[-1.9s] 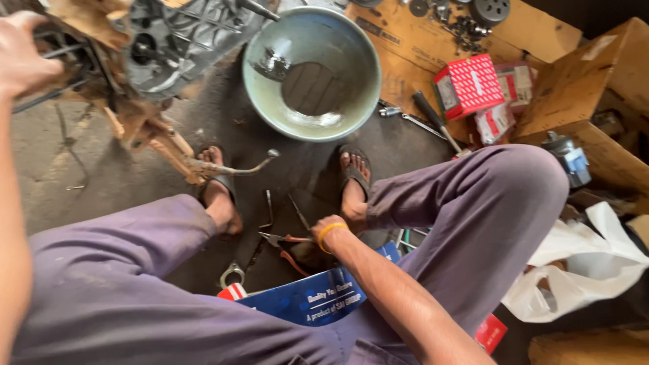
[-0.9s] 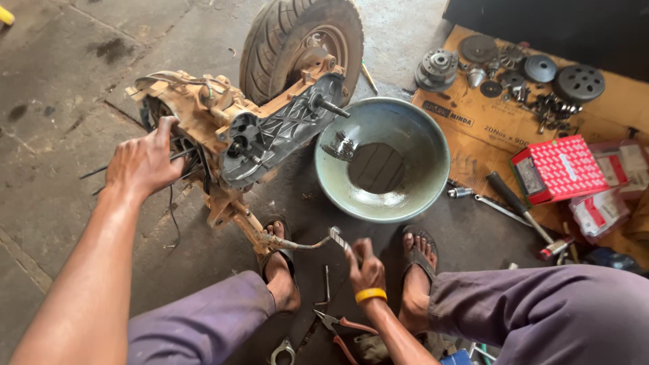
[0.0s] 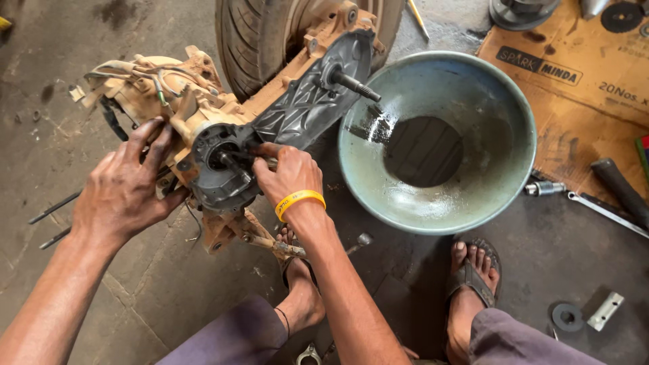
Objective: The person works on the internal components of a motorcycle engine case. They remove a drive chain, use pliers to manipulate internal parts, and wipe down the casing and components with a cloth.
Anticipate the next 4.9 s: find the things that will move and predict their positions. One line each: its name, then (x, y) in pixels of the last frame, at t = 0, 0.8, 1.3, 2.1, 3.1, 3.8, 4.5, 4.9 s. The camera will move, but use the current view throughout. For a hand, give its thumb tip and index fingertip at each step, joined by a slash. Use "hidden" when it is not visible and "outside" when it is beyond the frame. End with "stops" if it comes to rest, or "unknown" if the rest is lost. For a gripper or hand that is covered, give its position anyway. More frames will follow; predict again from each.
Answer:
thin metal pick tool: (251, 159) (245, 153) (256, 157) (241, 157) (246, 159) (240, 167) (239, 159) (235, 154)
scooter engine case assembly: (223, 132) (218, 126) (232, 120) (219, 123) (219, 128) (217, 130) (213, 133) (212, 133)
left hand: (187, 197)/(174, 129) (167, 192)/(156, 132) (194, 180)/(152, 110) (179, 167)/(142, 119) (203, 160)/(136, 144) (204, 163)/(142, 147) (208, 166)/(150, 148) (206, 166)/(155, 150)
right hand: (261, 161)/(260, 151) (250, 156)/(250, 148) (250, 155)/(252, 146) (245, 155)/(246, 145) (249, 156)/(245, 147) (248, 162)/(239, 158) (242, 158)/(239, 154) (240, 150)/(238, 148)

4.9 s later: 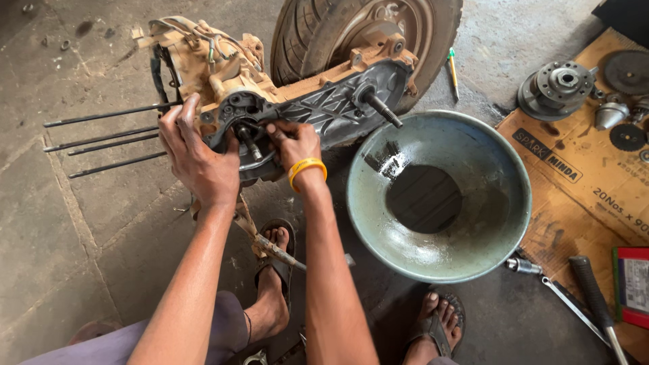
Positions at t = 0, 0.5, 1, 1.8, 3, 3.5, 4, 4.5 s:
thin metal pick tool: (262, 128) (254, 127) (257, 125) (268, 124) (253, 133) (288, 156) (274, 155) (276, 134)
left hand: (234, 129)/(195, 97) (232, 130)/(196, 97) (225, 136)/(195, 133) (222, 156)/(217, 130) (223, 154)/(213, 129) (221, 155)/(218, 134) stops
right hand: (268, 126)/(266, 124) (267, 128)/(261, 119) (268, 127)/(261, 118) (281, 126)/(275, 118) (266, 129)/(247, 118) (293, 162)/(294, 153) (271, 155)/(272, 145) (282, 133)/(275, 127)

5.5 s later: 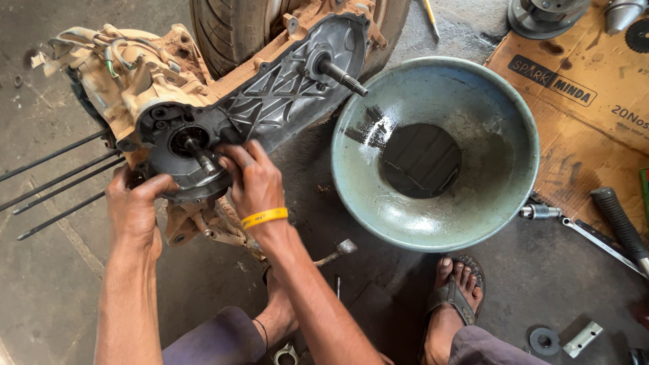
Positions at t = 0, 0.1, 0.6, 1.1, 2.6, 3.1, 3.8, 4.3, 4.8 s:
thin metal pick tool: (221, 157) (220, 156) (217, 158) (218, 154) (224, 154) (218, 183) (217, 155) (221, 167) (217, 160)
right hand: (224, 161)/(220, 147) (224, 159)/(220, 146) (219, 161)/(219, 149) (221, 157)/(226, 149) (231, 159)/(234, 143) (212, 180)/(216, 165) (222, 159)/(228, 148) (219, 171)/(221, 158) (219, 161)/(226, 152)

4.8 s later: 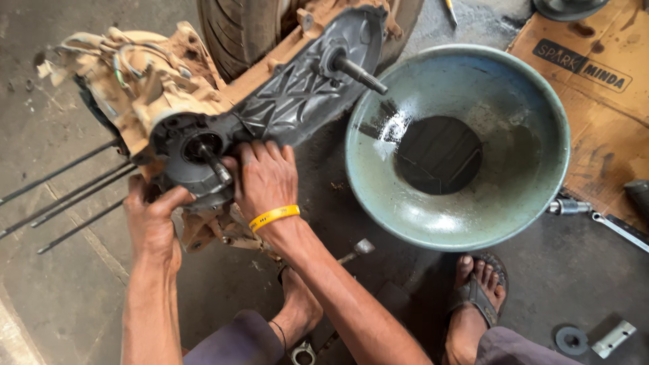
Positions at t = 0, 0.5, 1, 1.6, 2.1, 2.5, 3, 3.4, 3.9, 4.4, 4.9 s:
red-handled pliers: (360, 349) (360, 349) (360, 349) (360, 349) (360, 349) (360, 349) (352, 345) (299, 190) (276, 172) (273, 167) (266, 156)
thin metal pick tool: (229, 162) (230, 165) (229, 161) (240, 163) (368, 260) (381, 312) stops
scooter engine case assembly: (198, 120) (199, 120) (198, 117) (203, 116) (193, 110) (218, 118) (202, 110) (202, 117) stops
left hand: (188, 194)/(171, 166) (188, 192)/(170, 167) (189, 191)/(169, 169) (187, 187)/(169, 169) (199, 194)/(183, 167) (207, 179)/(199, 160) (190, 174)/(183, 165) (194, 188)/(187, 172) stops
right hand: (231, 162)/(237, 153) (227, 165)/(231, 153) (226, 160)/(228, 154) (248, 168)/(254, 162) (370, 259)/(375, 249) (400, 312)/(414, 300) (358, 352)/(370, 336) (353, 219)/(319, 191) (294, 203)/(266, 173) (289, 188)/(261, 165) (264, 173)/(256, 155)

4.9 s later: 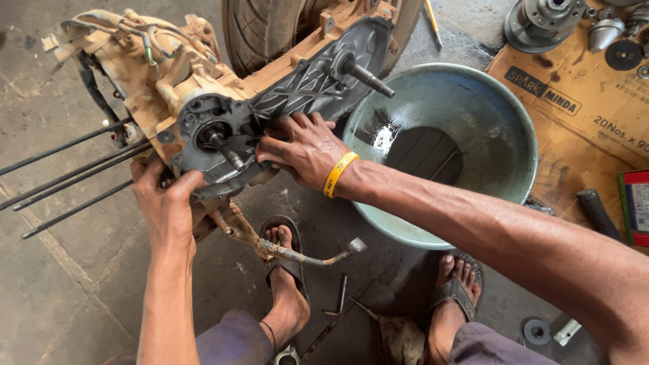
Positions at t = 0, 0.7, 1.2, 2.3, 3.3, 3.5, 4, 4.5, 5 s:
red-handled pliers: (276, 145) (275, 151) (301, 156) (278, 131) (277, 123) (275, 123) (275, 111) (274, 110) (273, 127)
left hand: (199, 175)/(192, 153) (201, 178)/(192, 152) (203, 177)/(191, 147) (203, 176)/(180, 145) (203, 174)/(174, 144) (203, 177)/(176, 144) (208, 177)/(189, 146) (210, 178)/(188, 142) (213, 176)/(194, 144)
right hand: (268, 164)/(261, 145) (265, 173)/(264, 152) (297, 175)/(293, 158) (278, 166)/(265, 139) (253, 157)/(258, 147) (251, 160)/(262, 149) (268, 149)/(269, 117) (269, 140)/(275, 120) (261, 147)/(254, 114)

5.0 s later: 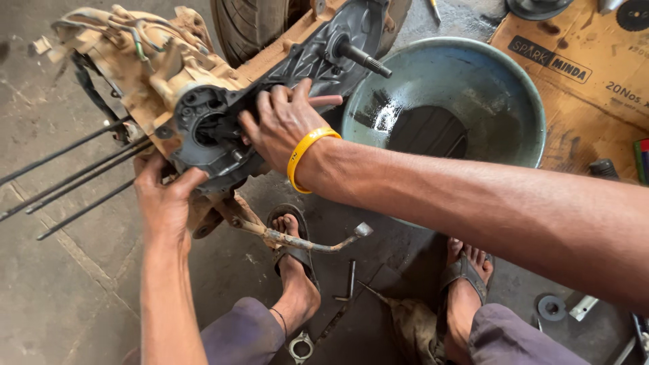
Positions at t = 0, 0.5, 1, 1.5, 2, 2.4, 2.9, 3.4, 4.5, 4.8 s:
red-handled pliers: (264, 118) (258, 112) (255, 110) (279, 98) (304, 127) (357, 220) (395, 263) (380, 355) stops
scooter engine case assembly: (209, 99) (210, 102) (207, 98) (209, 95) (210, 96) (215, 85) (203, 96) stops
dark drive chain: hidden hidden hidden hidden hidden hidden hidden (205, 179) (158, 168) (151, 171)
left hand: (207, 172)/(186, 141) (205, 171)/(190, 141) (205, 172)/(188, 139) (203, 170)/(182, 140) (204, 172)/(191, 143) (214, 169)/(182, 141) (19, 173)/(32, 131) (201, 189)/(193, 180) (155, 176)/(148, 164) (148, 181)/(147, 164)
right hand: (253, 139)/(244, 106) (257, 144)/(239, 116) (250, 137)/(239, 118) (268, 122)/(244, 101) (299, 153)/(271, 120) (364, 240)/(354, 218) (387, 272)/(396, 240) (381, 342)/(358, 293) outside/(357, 341) outside/(356, 341)

